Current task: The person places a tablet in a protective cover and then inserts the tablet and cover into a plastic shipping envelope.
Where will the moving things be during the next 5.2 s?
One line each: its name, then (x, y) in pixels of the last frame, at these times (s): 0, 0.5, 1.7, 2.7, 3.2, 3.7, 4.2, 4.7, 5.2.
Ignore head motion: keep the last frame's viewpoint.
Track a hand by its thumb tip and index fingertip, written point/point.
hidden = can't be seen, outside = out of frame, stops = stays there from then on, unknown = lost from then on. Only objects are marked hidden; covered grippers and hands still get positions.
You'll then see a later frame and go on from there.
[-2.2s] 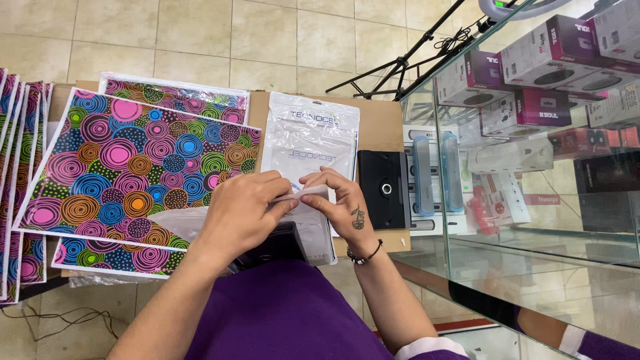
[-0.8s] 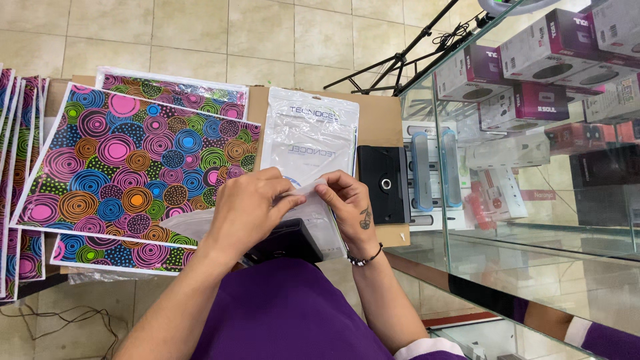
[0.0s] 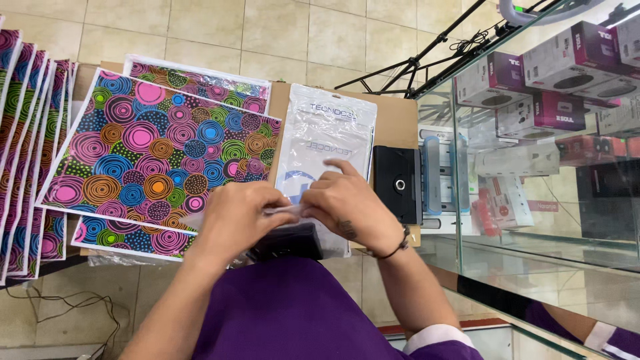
white TECNOCEL pouch with black tablet case: (283, 232) (268, 231) (247, 223) (277, 170) (244, 177) (398, 126) (367, 162) (356, 180) (346, 165)
left hand: (291, 217)/(285, 209) (235, 214)/(221, 210) (198, 196)/(190, 200) (230, 169)/(218, 180) (207, 175)/(175, 196) (264, 213)/(247, 201) (242, 206)/(246, 204) (244, 202)/(238, 203) (247, 220)/(259, 211)
right hand: (306, 211)/(311, 208) (305, 205)/(314, 204) (310, 197)/(313, 197) (317, 223)/(316, 199) (279, 209)/(263, 197) (382, 179)/(390, 158) (378, 204)/(384, 187) (356, 210)/(366, 199) (329, 186)/(338, 185)

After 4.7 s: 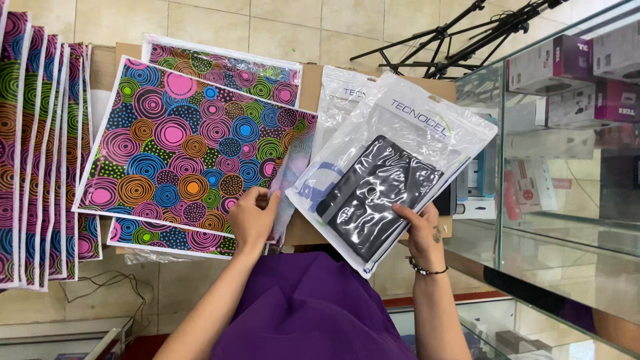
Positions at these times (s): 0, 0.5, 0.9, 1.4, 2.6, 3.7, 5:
white TECNOCEL pouch with black tablet case: (392, 172) (385, 158) (379, 158) (351, 160) hidden hidden hidden
colorful circle-patterned plastic bag: (197, 152) (208, 158) (207, 164) (220, 174) (239, 168) outside (6, 146)
left hand: (276, 196)/(270, 197) (282, 216)/(294, 207) (282, 234)/(291, 197) (307, 190)/(310, 172) (47, 163)/(10, 144) unknown
right hand: (393, 204)/(402, 192) (368, 181)/(375, 178) (348, 197)/(356, 197) (314, 210)/(316, 205) (388, 176)/(417, 137) outside outside

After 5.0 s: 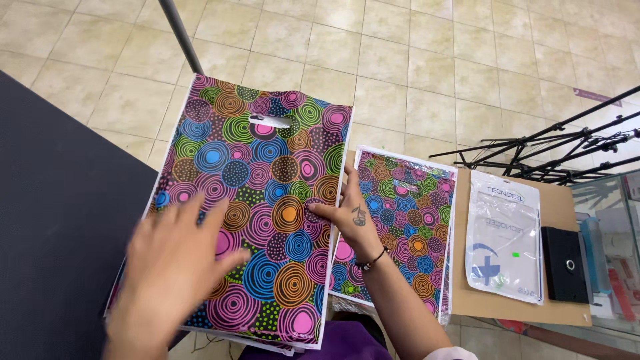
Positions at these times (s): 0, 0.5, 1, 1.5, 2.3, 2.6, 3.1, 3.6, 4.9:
colorful circle-patterned plastic bag: (250, 210) (215, 201) (215, 201) (215, 201) (215, 201) (215, 201) hidden hidden hidden
colorful circle-patterned plastic bag: (400, 232) (400, 232) (396, 230) (422, 248) (394, 221) (393, 231) (390, 236) stops
black tablet case with silver ring: (566, 265) (566, 265) (566, 265) (566, 265) (566, 265) (566, 265) (566, 265) (580, 265) (592, 293)
left hand: (248, 254)/(226, 196) outside/(408, 341) (410, 326)/(435, 302) (434, 242)/(434, 239) (426, 267)/(414, 231) (403, 251)/(399, 230) (503, 286)/(504, 269) (547, 289)/(529, 269) (538, 279)/(532, 271)
right hand: (309, 203)/(337, 161) (419, 240)/(432, 235) (463, 298)/(461, 298) (446, 240)/(426, 219) (381, 282)/(378, 257) (385, 292)/(387, 281) (507, 325)/(499, 321) (590, 352)/(578, 350) (568, 300)/(558, 262)

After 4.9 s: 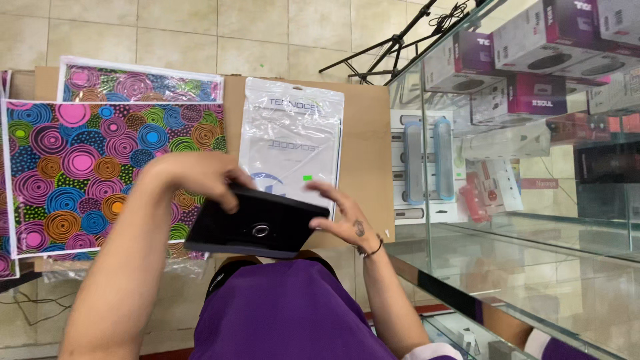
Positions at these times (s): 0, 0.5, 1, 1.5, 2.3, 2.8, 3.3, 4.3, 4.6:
white TECNOCEL pouch with green sticker: (290, 148) (288, 156) (272, 159) (199, 177) (197, 165) (195, 170) (199, 170) (218, 201) (205, 173)
black tablet case with silver ring: (258, 225) (361, 201) (400, 199) (345, 191) (358, 176) (334, 162) (333, 171) (315, 162) (313, 162)
left hand: (232, 213)/(253, 201) (303, 244)/(312, 202) (262, 221)/(273, 221) (96, 202)/(138, 177) (281, 197)/(279, 193) (286, 194)/(280, 195) (281, 190)/(276, 197) (306, 196)/(299, 203) (300, 191)/(293, 200)
right hand: (305, 228)/(307, 184) (365, 226)/(358, 206) (403, 229)/(401, 204) (350, 219)/(350, 197) (365, 199)/(379, 176) (347, 181)/(354, 161) (339, 187)/(350, 173) (338, 178)/(364, 171) (319, 186)/(374, 149)

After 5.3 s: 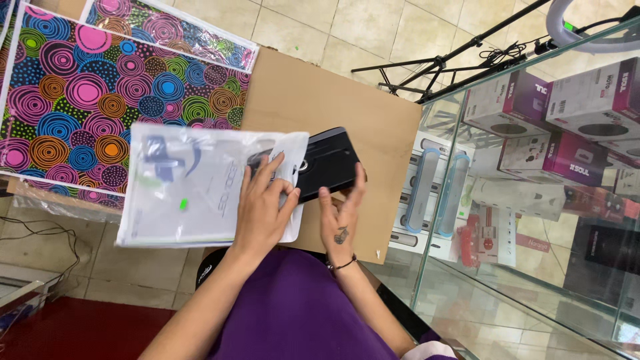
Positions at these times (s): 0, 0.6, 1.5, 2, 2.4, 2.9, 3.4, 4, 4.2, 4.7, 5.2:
white TECNOCEL pouch with green sticker: (212, 185) (239, 193) (288, 142) (292, 144) (309, 140) (292, 171) (279, 204) (264, 200) (268, 199) (267, 204) (271, 207)
black tablet case with silver ring: (305, 166) (237, 180) (272, 143) (277, 147) (282, 159) (286, 183) (278, 208) (261, 223) (263, 221) (259, 220) (268, 225)
left hand: (298, 191)/(290, 197) (308, 179)/(298, 187) (286, 190)/(296, 151) (296, 114)/(297, 88) (298, 95)/(290, 95) (202, 179)/(203, 165) (200, 216)/(205, 196) (210, 172)/(217, 167) (209, 169)/(219, 176) (239, 177)/(238, 137) (308, 188)/(309, 179)
right hand: (324, 189)/(362, 164) (306, 184)/(304, 171) (302, 153)/(331, 140) (329, 187)/(345, 194) (369, 161)/(368, 157) (382, 170)/(372, 173) (359, 201)/(366, 195) (345, 181)/(341, 180) (349, 180)/(349, 177) (341, 190)/(354, 200) (349, 189)/(351, 195)

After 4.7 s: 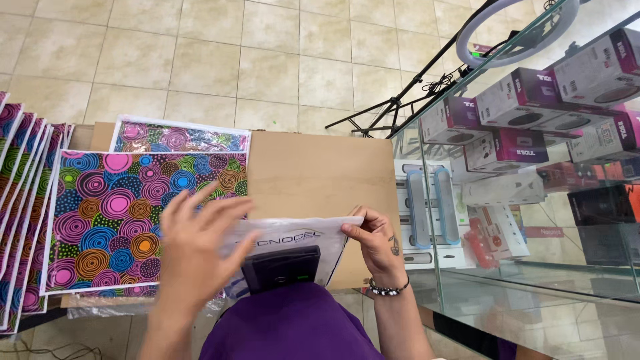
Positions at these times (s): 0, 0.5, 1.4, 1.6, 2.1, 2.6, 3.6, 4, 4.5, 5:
left hand: (261, 235)/(254, 205) (315, 230)/(314, 223) (293, 230)/(294, 227) (290, 229)/(289, 225) (292, 230)/(289, 225) (298, 226)/(299, 222) (302, 229)/(301, 231) (303, 229)/(302, 229) (298, 233)/(296, 232) (309, 231)/(306, 232)
right hand: (341, 226)/(355, 232) (348, 224)/(351, 228) (328, 226)/(324, 220) (326, 220)/(330, 221) (334, 215)/(336, 215) (323, 226)/(326, 217) (320, 226)/(327, 222) (320, 226)/(327, 224) (331, 224)/(335, 225) (334, 226)/(337, 224)

